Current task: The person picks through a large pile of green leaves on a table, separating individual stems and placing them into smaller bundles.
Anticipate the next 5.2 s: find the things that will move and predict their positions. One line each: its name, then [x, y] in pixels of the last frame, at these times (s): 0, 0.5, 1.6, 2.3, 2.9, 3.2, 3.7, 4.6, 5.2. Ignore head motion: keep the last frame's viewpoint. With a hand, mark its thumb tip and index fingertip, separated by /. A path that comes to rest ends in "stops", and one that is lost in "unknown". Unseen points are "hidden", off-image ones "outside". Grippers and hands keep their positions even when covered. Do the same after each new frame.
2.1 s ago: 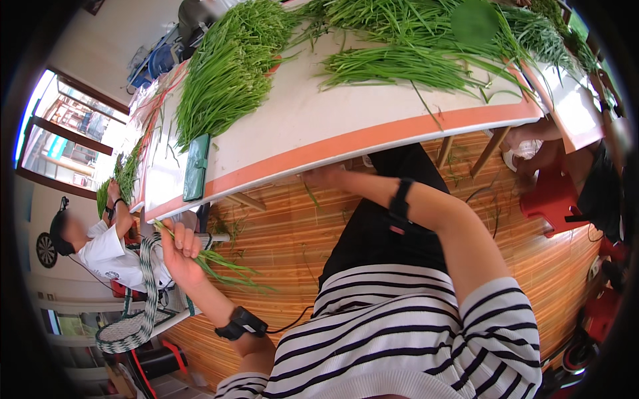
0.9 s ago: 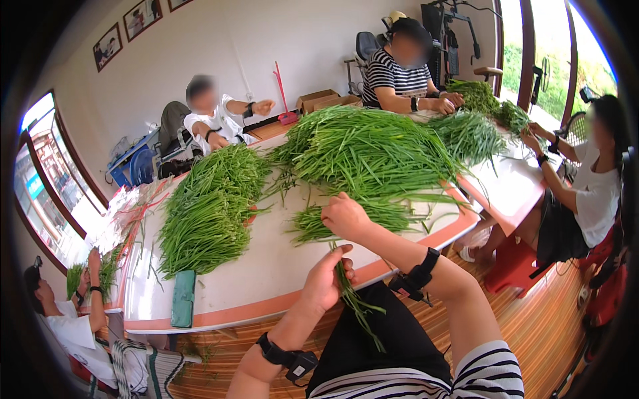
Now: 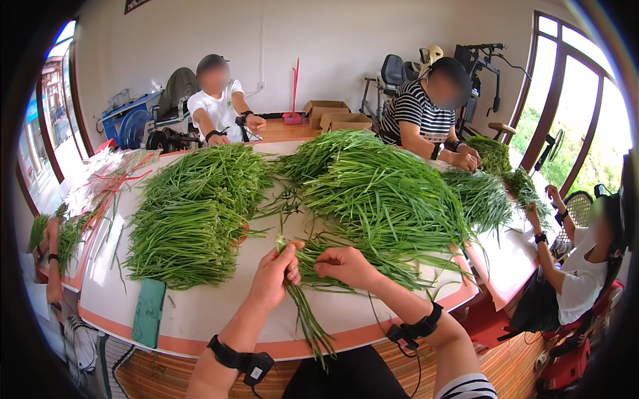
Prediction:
bunch of green chives: [300, 297] [285, 296] [292, 301] [278, 296] [291, 296] [296, 301] [286, 298] [291, 301] [295, 302]
left hand: [290, 246]/[302, 246] [276, 246]/[288, 242] [297, 258]/[306, 254] [266, 246]/[277, 249] [291, 255]/[304, 256] [303, 261]/[311, 257] [275, 251]/[286, 256] [286, 255]/[296, 258] [293, 254]/[302, 256]
right hand: [319, 268]/[318, 264] [342, 265]/[337, 270] [327, 272]/[327, 278] [397, 282]/[397, 280] [345, 247]/[346, 247] [316, 267]/[316, 271] [347, 258]/[347, 257] [323, 285]/[325, 289] [337, 262]/[339, 257]

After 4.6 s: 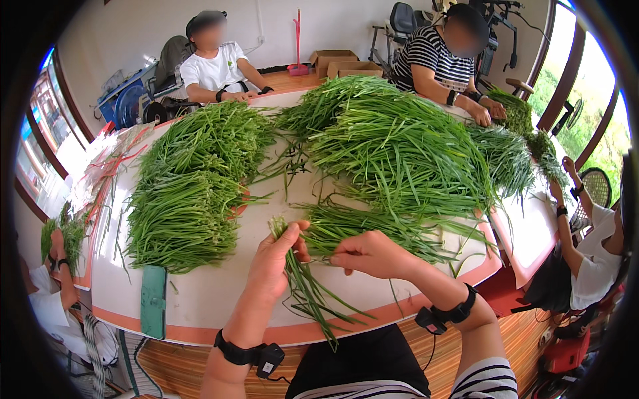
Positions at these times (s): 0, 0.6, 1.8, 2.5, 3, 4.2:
right hand: [336, 259]/[339, 262] [352, 232]/[355, 225] [342, 221]/[341, 210] [320, 233]/[312, 208] [317, 236]/[310, 214] [324, 241]/[323, 237]

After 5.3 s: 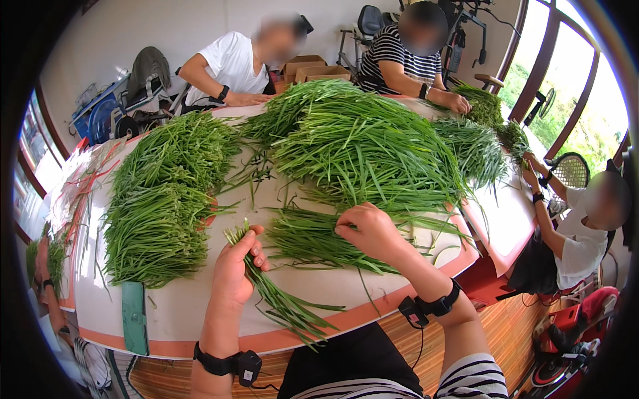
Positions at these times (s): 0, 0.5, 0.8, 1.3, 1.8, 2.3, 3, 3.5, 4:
bunch of green chives: [270, 289] [269, 296] [266, 293] [266, 295] [268, 296] [269, 298] [264, 288] [255, 289] [268, 298]
left hand: [250, 231]/[260, 229] [259, 239]/[266, 231] [249, 234]/[260, 233] [238, 233]/[251, 237] [251, 235]/[263, 242] [257, 239]/[272, 236] [240, 230]/[253, 232] [226, 231]/[238, 226] [256, 239]/[267, 231]
right hand: [340, 229]/[341, 221] [314, 253]/[313, 247] [317, 267]/[315, 260] [376, 250]/[374, 242] [305, 237]/[305, 228] [296, 225]/[295, 220] [309, 258]/[315, 258] [302, 240]/[303, 234] [291, 240]/[291, 234]

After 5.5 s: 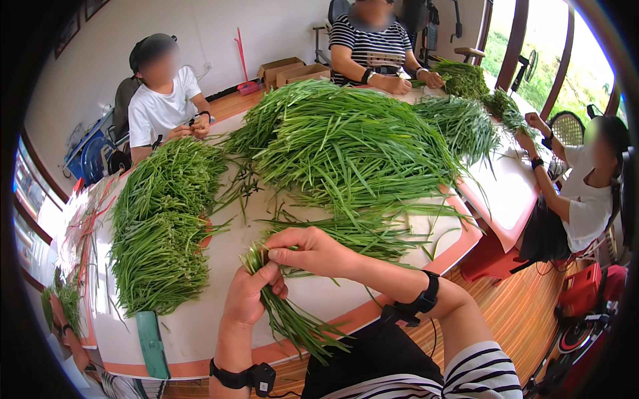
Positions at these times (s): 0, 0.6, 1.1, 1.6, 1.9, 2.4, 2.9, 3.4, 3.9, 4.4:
bunch of green chives: [283, 309] [273, 299] [273, 297] [277, 298] [279, 298] [280, 301] [278, 297] [281, 304] [281, 306] [285, 310]
left hand: [272, 261]/[275, 265] [243, 249]/[255, 247] [250, 248]/[260, 246] [254, 248]/[264, 247] [258, 249]/[266, 247] [261, 251]/[271, 249] [248, 246]/[262, 243] [256, 248]/[269, 241] [265, 254]/[273, 248] [276, 260]/[280, 259]
right hand: [274, 255]/[264, 250] [342, 274]/[339, 273] [313, 238]/[319, 222] [347, 233]/[347, 226] [318, 235]/[324, 228] [318, 233]/[319, 229] [318, 269]/[321, 266] [318, 231]/[319, 223] [341, 219]/[335, 224] [296, 239]/[292, 244]

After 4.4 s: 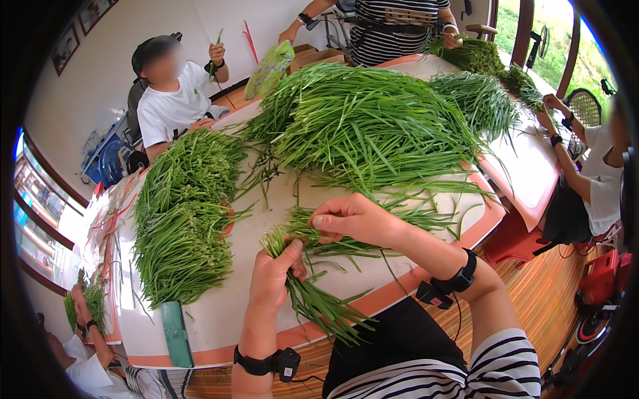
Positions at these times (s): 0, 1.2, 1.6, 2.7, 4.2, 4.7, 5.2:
bunch of green chives: [307, 293] [306, 293] [302, 298] [283, 334] hidden hidden hidden
left hand: [297, 242]/[301, 241] [297, 241]/[303, 242] [295, 244]/[306, 234] [230, 287]/[242, 288] [209, 202]/[199, 185] [319, 252]/[328, 258] [327, 255]/[339, 261]
right hand: [315, 220]/[312, 226] [358, 216]/[355, 211] [386, 231]/[373, 224] [376, 283]/[374, 286] [388, 283]/[386, 283] [377, 241]/[374, 236] [346, 220]/[345, 213]

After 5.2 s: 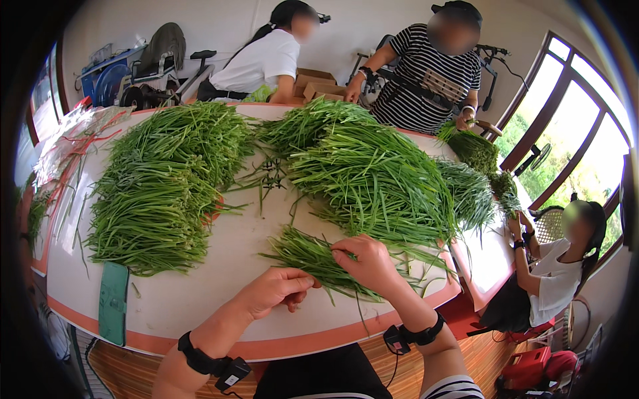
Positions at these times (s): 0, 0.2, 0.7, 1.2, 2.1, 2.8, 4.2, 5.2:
small bunch of green chives: hidden [317, 252] [288, 266] [290, 276] [289, 272] [277, 284] [261, 278] [274, 284]
left hand: [311, 280]/[318, 289] [305, 266]/[312, 267] [271, 236]/[285, 240] [288, 246]/[304, 246] [278, 239]/[294, 236] [275, 241]/[287, 245] [254, 227]/[266, 228] [270, 239]/[284, 248]
right hand: [337, 254]/[336, 248] [335, 254]/[333, 249] [358, 273]/[357, 270] [314, 275]/[314, 275] [316, 284]/[315, 285] [330, 253]/[332, 245] [352, 257]/[350, 262] [348, 245]/[335, 250]

